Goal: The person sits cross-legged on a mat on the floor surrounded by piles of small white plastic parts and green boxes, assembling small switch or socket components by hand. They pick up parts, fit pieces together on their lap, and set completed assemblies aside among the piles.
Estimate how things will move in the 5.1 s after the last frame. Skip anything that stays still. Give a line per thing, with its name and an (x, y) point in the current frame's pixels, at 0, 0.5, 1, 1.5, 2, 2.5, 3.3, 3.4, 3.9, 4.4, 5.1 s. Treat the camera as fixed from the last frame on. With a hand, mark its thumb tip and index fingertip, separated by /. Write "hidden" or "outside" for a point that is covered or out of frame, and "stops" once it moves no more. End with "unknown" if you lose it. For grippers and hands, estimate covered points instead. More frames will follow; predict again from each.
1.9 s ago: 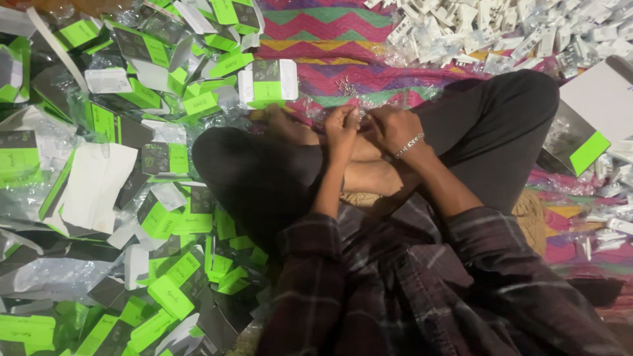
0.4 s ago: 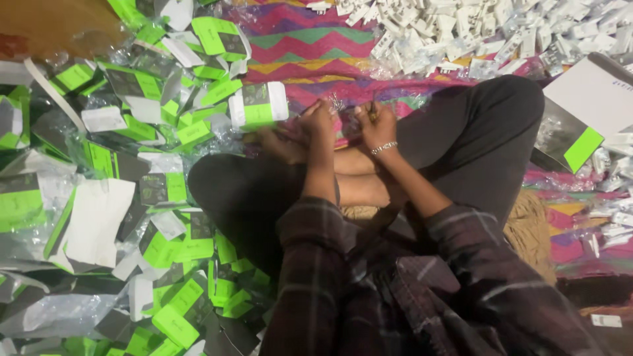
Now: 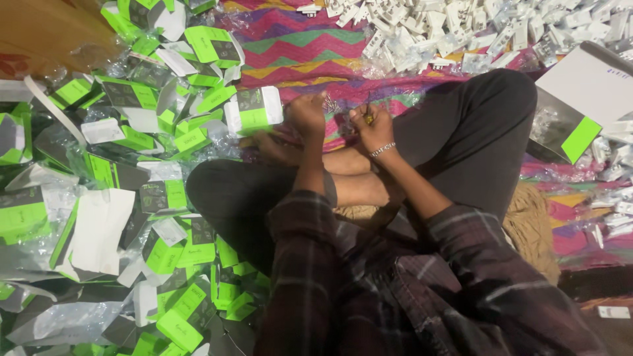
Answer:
small yellow-handled screwdriver: (368, 113) (367, 115) hidden hidden hidden hidden (345, 124) (345, 124) (381, 86) (351, 114) (390, 78)
small clear screw packet: hidden hidden hidden hidden (343, 124) (345, 120) (335, 124) (336, 124) (370, 139) (338, 126) (363, 139)
left hand: (323, 92)/(317, 102) (315, 98)/(315, 99) (174, 189)/(174, 163) (304, 120)/(310, 121) (341, 128)/(338, 122) (349, 111)/(353, 107) (331, 113)/(336, 115) (333, 115)/(337, 114) (364, 131)/(365, 125) (339, 117)/(341, 114) (360, 133)/(357, 138)
right hand: (350, 109)/(355, 117) (350, 111)/(352, 117) (336, 121)/(331, 116) (350, 114)/(351, 107) (355, 115)/(361, 109) (343, 109)/(345, 114) (347, 127)/(345, 122) (346, 126)/(345, 122) (361, 81)/(360, 82) (337, 121)/(331, 115) (376, 69)/(375, 75)

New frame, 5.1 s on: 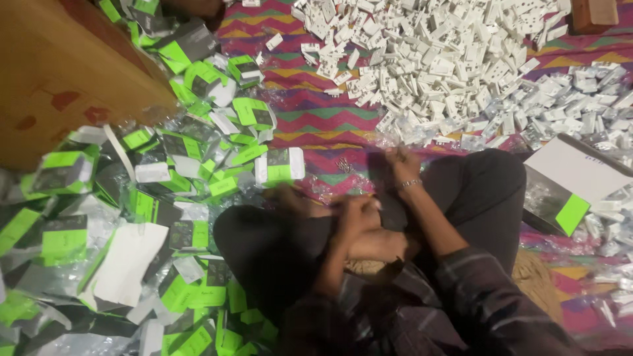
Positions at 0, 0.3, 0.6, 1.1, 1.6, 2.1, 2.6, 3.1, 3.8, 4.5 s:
small yellow-handled screwdriver: (400, 151) (404, 161) (399, 163) (387, 168) (375, 173) (363, 177) (369, 174) (365, 176) (366, 171) (361, 187)
small clear screw packet: (374, 203) (347, 167) (336, 168) hidden hidden hidden hidden hidden hidden hidden
left hand: (372, 196)/(369, 201) (355, 166)/(348, 159) (336, 166)/(336, 156) (198, 239)/(177, 257) (331, 181)/(330, 178) (352, 185)/(355, 184) (361, 192)/(350, 174) (360, 191)/(348, 171) (348, 181)/(351, 181) (348, 182)/(351, 180)
right hand: (388, 143)/(387, 148) (386, 161)/(386, 164) (385, 165)/(386, 169) (349, 201)/(337, 188) (351, 190)/(353, 186) (358, 182)/(360, 187) (362, 181)/(362, 182) (361, 185)/(361, 188) (364, 176)/(365, 171) (358, 189)/(362, 190)

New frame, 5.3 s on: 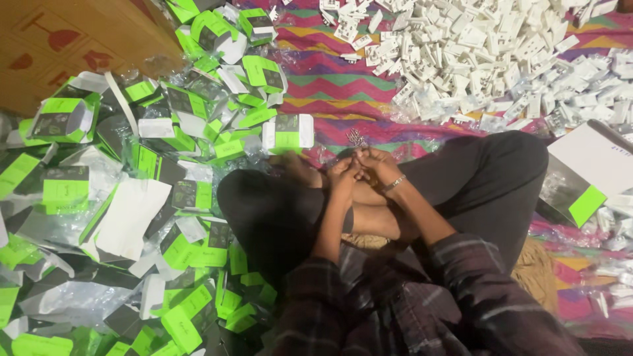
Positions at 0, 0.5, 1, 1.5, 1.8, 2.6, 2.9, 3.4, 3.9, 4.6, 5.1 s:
small yellow-handled screwdriver: (360, 153) (386, 145) (411, 136) hidden hidden (390, 163) (385, 167) (375, 174) (394, 151) (386, 162) (416, 141)
small clear screw packet: (357, 161) (372, 179) (348, 144) hidden hidden hidden hidden hidden hidden hidden hidden
small clear screw packet: hidden hidden hidden hidden hidden (371, 172) (367, 173) (361, 170) (378, 183) (374, 169) (353, 138)
left hand: (361, 156)/(366, 157) (377, 181)/(378, 174) (350, 142)/(347, 132) (186, 195)/(193, 201) (151, 243)/(131, 255) (371, 172)/(372, 170) (366, 169)/(368, 166) (362, 161)/(364, 163) (376, 180)/(378, 175) (374, 168)/(373, 168) (361, 138)/(355, 133)
right hand: (358, 152)/(355, 155) (406, 118)/(402, 126) (402, 130)/(398, 142) (349, 161)/(344, 147) (366, 152)/(376, 157) (375, 164)/(374, 170) (370, 173)/(376, 179) (378, 175)/(369, 165) (386, 146)/(384, 138) (370, 168)/(373, 166) (404, 137)/(401, 148)

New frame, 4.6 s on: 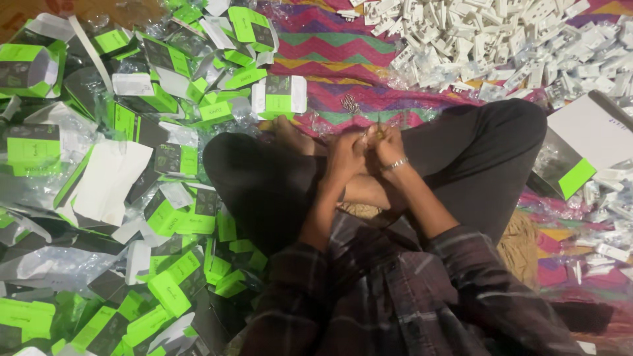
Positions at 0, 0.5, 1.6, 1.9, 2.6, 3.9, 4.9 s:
small yellow-handled screwdriver: (380, 130) (412, 108) (408, 112) (405, 113) (408, 125) hidden (375, 129)
small clear screw packet: (367, 137) (347, 104) (332, 101) (332, 98) hidden hidden hidden
left hand: (367, 136)/(366, 136) (355, 104)/(349, 99) (335, 93)/(336, 99) (334, 89)/(334, 101) (283, 113)/(286, 116) (335, 125)/(337, 125) (356, 128)/(360, 128)
right hand: (363, 136)/(366, 134) (400, 104)/(396, 115) (397, 106)/(393, 114) (392, 108)/(387, 119) (418, 101)/(414, 103) (378, 125)/(380, 120) (376, 133)/(373, 124)

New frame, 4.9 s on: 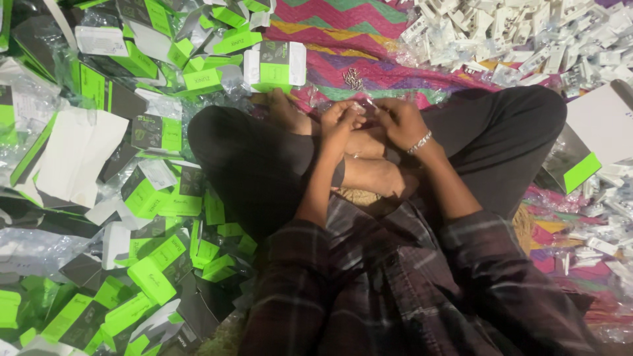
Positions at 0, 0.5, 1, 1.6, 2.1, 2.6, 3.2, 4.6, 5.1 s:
small yellow-handled screwdriver: (377, 108) (371, 117) (400, 92) (377, 103) (375, 105) (391, 97) (411, 87) (406, 85) (404, 104)
small clear screw packet: (358, 109) (361, 115) (377, 124) (366, 113) (367, 112) (377, 142) (336, 80) (332, 73) hidden
left hand: (356, 105)/(360, 106) (359, 109)/(360, 105) (371, 123)/(372, 116) (364, 114)/(365, 110) (363, 111)/(365, 120) (378, 140)/(377, 138) (338, 74)/(331, 80) (333, 63)/(331, 70) (140, 137)/(161, 133)
right hand: (378, 113)/(375, 102) (373, 123)/(369, 118) (392, 88)/(389, 87) (370, 113)/(368, 112) (366, 110)/(366, 113) (426, 63)/(424, 76) (402, 79)/(399, 94) (395, 82)/(392, 93) (408, 78)/(407, 82)

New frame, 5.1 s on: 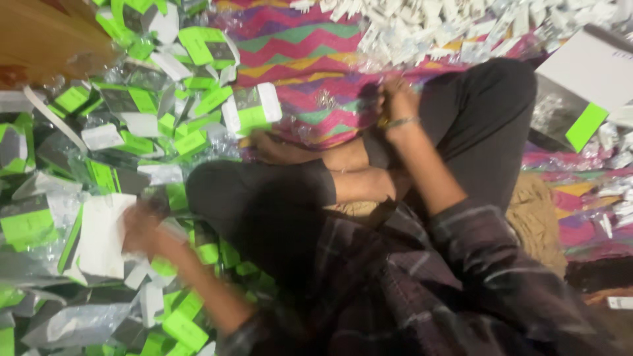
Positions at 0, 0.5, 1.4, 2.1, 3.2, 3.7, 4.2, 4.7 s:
small yellow-handled screwdriver: (385, 107) hidden hidden (567, 91) hidden (356, 109) (348, 107) (339, 105)
bunch of clear screw packets: hidden hidden (520, 100) (537, 106) (377, 106) (360, 118) hidden hidden
left hand: (141, 212)/(160, 203) (177, 202)/(179, 200) (236, 178)/(231, 180) (238, 181)/(233, 181) (288, 153)/(281, 152) (340, 128)/(342, 124) (327, 123)/(323, 114) (328, 123)/(326, 120)
right hand: (381, 81)/(381, 86) (487, 83)/(492, 80) (500, 102)/(515, 88) (539, 108)/(556, 92) (375, 115)/(370, 101) (359, 118)/(357, 107) (373, 118)/(377, 114) (344, 111)/(338, 103)

